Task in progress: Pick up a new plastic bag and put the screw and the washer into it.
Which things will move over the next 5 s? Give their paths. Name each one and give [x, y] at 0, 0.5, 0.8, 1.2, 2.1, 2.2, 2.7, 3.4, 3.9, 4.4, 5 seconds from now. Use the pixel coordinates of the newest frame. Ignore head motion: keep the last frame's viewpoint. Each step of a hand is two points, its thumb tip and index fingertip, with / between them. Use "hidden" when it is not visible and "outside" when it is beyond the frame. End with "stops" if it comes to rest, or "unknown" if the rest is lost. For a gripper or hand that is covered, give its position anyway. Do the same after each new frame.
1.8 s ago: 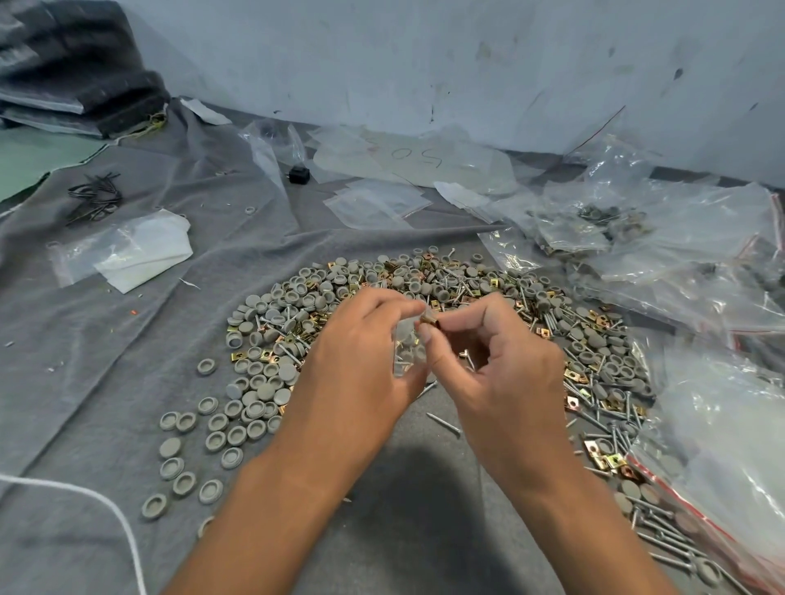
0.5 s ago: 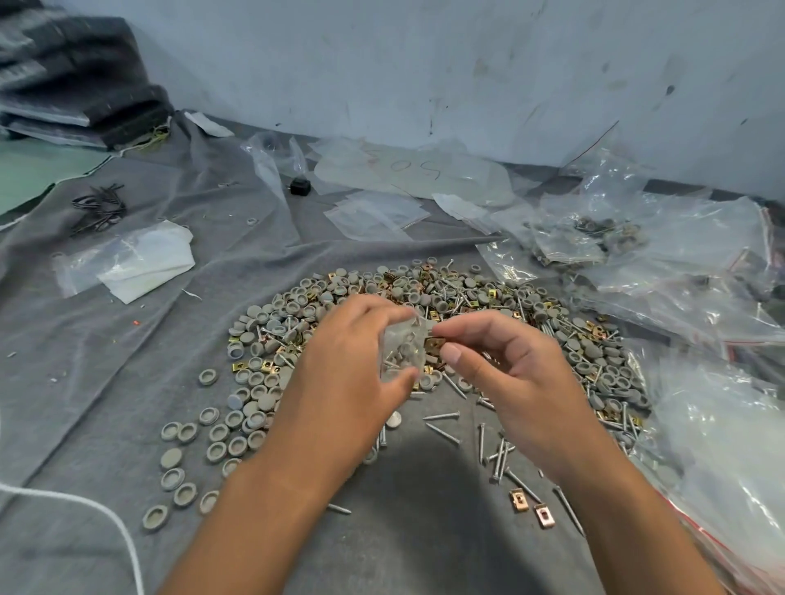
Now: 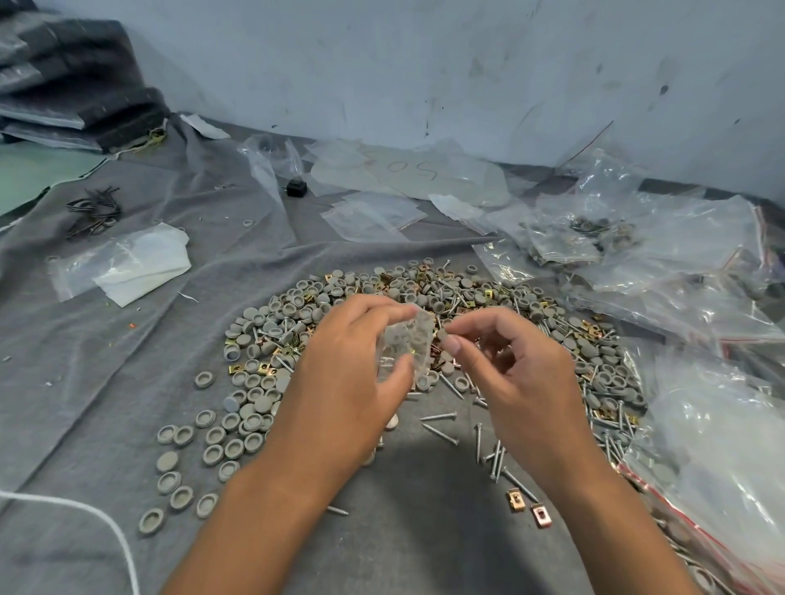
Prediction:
small clear zip bag with hardware: [407, 345] [451, 383] [450, 363] [445, 381] [467, 368] [461, 377] [465, 376] [462, 374] [454, 377] [459, 389] [469, 395]
left hand: [412, 354]/[417, 306] [456, 351]/[444, 326] [453, 348]/[431, 309] [454, 349]/[428, 306] [437, 348]/[416, 301] [429, 346]/[412, 307] [440, 362]/[422, 314] [434, 353]/[405, 303] [438, 350]/[412, 307] [447, 363]/[414, 311] [480, 368]/[435, 319]
right hand: [445, 342]/[446, 333] [493, 324]/[482, 324] [492, 324]/[481, 332] [473, 338]/[463, 345] [505, 327]/[497, 333] [504, 333]/[494, 339] [502, 328]/[496, 342] [501, 333]/[496, 349] [477, 348]/[480, 346] [470, 356]/[486, 330] [462, 359]/[486, 320]

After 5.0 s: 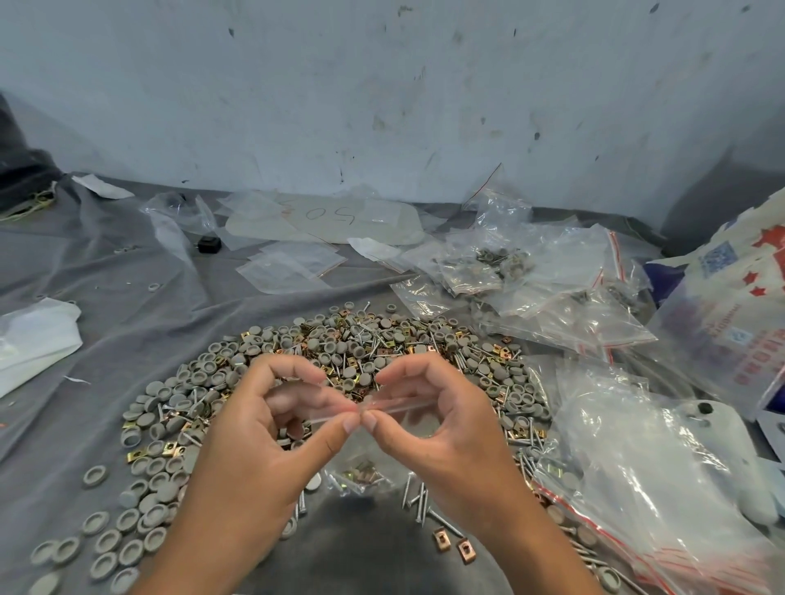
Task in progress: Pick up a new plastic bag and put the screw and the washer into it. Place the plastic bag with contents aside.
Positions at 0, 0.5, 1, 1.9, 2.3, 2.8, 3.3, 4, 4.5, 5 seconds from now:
small clear zip bag: hidden hidden hidden hidden hidden [525, 452] [405, 434] [348, 400] [356, 391] [354, 387]
left hand: [368, 424]/[326, 380] [349, 423]/[307, 380] [352, 425]/[312, 404] [292, 371]/[293, 344] [316, 374]/[310, 355] [374, 428]/[374, 378] [322, 395]/[341, 389] [278, 368]/[284, 358] [381, 456]/[361, 435] [367, 444]/[346, 427]
right hand: [357, 415]/[376, 373] [375, 408]/[398, 360] [373, 417]/[375, 377] [577, 494]/[595, 452] [628, 514]/[621, 490] [570, 438]/[561, 428] [466, 390]/[467, 409] [408, 409]/[396, 423] [364, 413]/[372, 405] [359, 418]/[357, 407]

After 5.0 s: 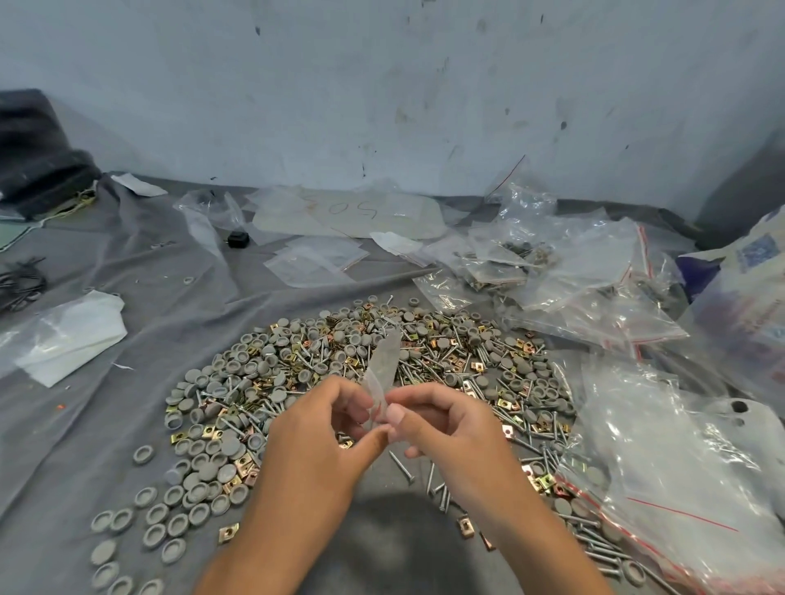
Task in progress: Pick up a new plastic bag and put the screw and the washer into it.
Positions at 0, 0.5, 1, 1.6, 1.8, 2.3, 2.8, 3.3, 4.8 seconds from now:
small clear zip bag: [381, 378] [395, 378] [381, 375] [383, 398] [380, 396] [380, 417] [388, 411] [397, 423] [412, 429]
grey round washer cap: hidden hidden hidden hidden hidden [384, 407] [403, 405] [407, 421] hidden
left hand: [394, 433]/[374, 415] [395, 428]/[380, 412] [366, 407]/[386, 396] [406, 425]/[400, 375] [401, 424]/[391, 373] [403, 432]/[408, 380] [419, 430]/[413, 376] [428, 442]/[423, 381] [440, 450]/[434, 388]
right hand: [387, 407]/[385, 397] [398, 408]/[402, 390] [530, 368]/[515, 349] [548, 375]/[538, 378] [531, 342]/[528, 346] [388, 418]/[381, 388] [538, 413]/[533, 391] [510, 377]/[510, 367] [434, 419]/[440, 403]

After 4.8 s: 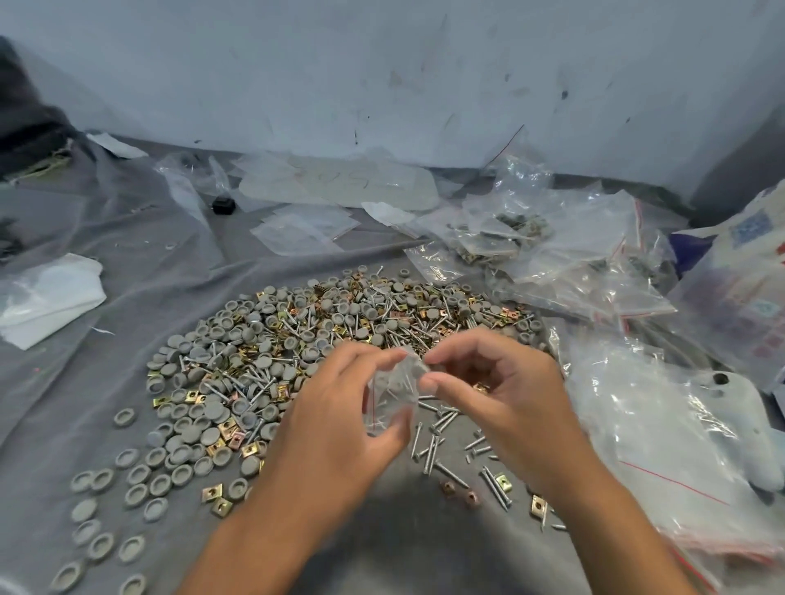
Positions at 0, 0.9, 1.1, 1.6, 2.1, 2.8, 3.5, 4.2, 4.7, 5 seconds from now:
small clear zip bag: [395, 393] [365, 371] [369, 381] [380, 394] [373, 388] [355, 372] [364, 395] [323, 342] [334, 356] [363, 376]
silver screw: [430, 455] [424, 459] [417, 424] [382, 397] hidden hidden hidden hidden hidden hidden
silver screw: hidden hidden [429, 455] [429, 455] [429, 455] [403, 419] [372, 374] hidden hidden hidden
silver screw: [384, 435] [384, 435] [384, 435] [384, 435] [384, 435] [384, 435] [384, 435] [384, 435] [384, 405] [369, 375]
left hand: [423, 414]/[419, 353] [384, 390]/[378, 329] [390, 399]/[388, 339] [400, 413]/[404, 353] [394, 401]/[393, 341] [376, 391]/[370, 333] [391, 405]/[391, 348] [339, 358]/[327, 301] [349, 375]/[346, 316] [381, 402]/[381, 336]
right hand: [416, 382]/[424, 366] [423, 447]/[416, 434] [424, 422]/[429, 432] [396, 391]/[391, 383] [427, 433]/[422, 416] [406, 417]/[405, 412] [376, 383]/[374, 376] [377, 417]/[376, 385] [401, 407]/[395, 407] [396, 369]/[388, 363]

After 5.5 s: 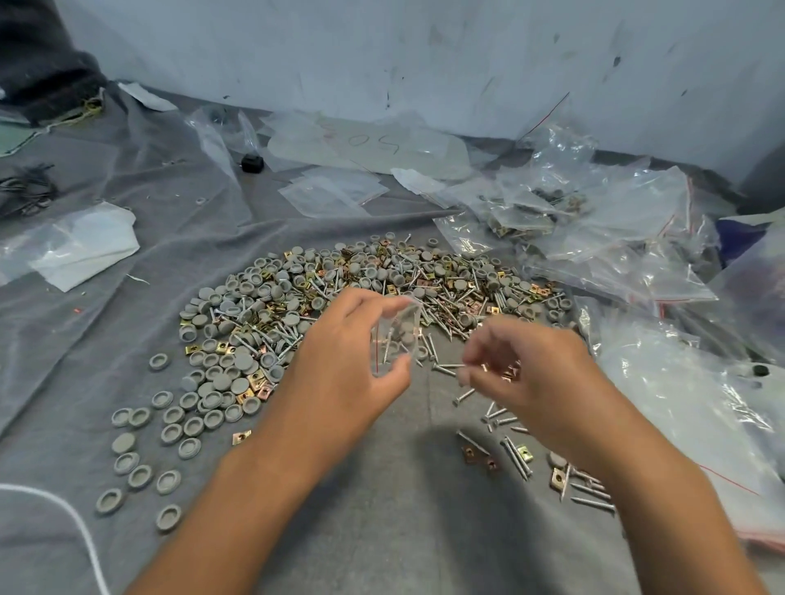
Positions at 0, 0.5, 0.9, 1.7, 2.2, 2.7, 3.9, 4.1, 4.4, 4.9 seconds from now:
small clear zip bag: [395, 337] [394, 337] [395, 340] [393, 336] [330, 286] [328, 289] [367, 334] [365, 328] [366, 320] [328, 289]
silver screw: [472, 443] [472, 443] [464, 437] [405, 321] hidden hidden hidden hidden hidden hidden
brass square clip washer: hidden hidden hidden hidden hidden [381, 369] [377, 316] [354, 351] [354, 350] hidden
left hand: [412, 360]/[418, 299] [413, 358]/[414, 299] [413, 362]/[416, 301] [408, 354]/[411, 297] [329, 292]/[332, 249] [331, 296]/[330, 252] [380, 341]/[392, 299] [380, 334]/[391, 290] [378, 336]/[386, 284] [325, 297]/[330, 250]
right hand: [455, 377]/[466, 371] [480, 454]/[480, 434] [459, 443]/[458, 423] [410, 326]/[418, 315] [372, 349]/[370, 330] [357, 375]/[370, 368] [390, 307]/[374, 295] [388, 309]/[382, 294] [399, 301]/[404, 286] [360, 357]/[357, 346]

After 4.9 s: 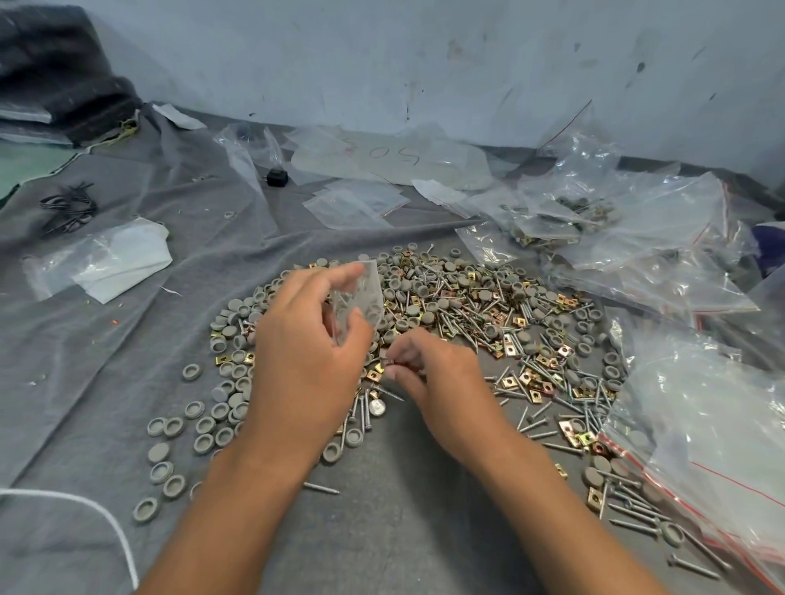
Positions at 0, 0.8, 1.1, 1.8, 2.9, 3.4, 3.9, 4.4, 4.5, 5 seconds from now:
small clear zip bag: [357, 302] [358, 304] [360, 307] [397, 330] [452, 376] [448, 372] [450, 368] [448, 368] [450, 368] [465, 374]
left hand: [354, 310]/[360, 264] [360, 312]/[365, 263] [363, 314]/[368, 266] [404, 347]/[412, 293] [458, 341]/[437, 306] [450, 338]/[420, 293] [433, 334]/[408, 305] [438, 341]/[411, 307] [440, 341]/[410, 302] [427, 329]/[391, 307]
right hand: [386, 369]/[383, 358] [389, 371]/[389, 367] [388, 369]/[387, 365] [426, 315]/[436, 299] [475, 319]/[469, 330] [474, 320]/[462, 332] [470, 331]/[462, 330] [453, 341]/[460, 322] [454, 338]/[471, 312] [465, 339]/[508, 259]

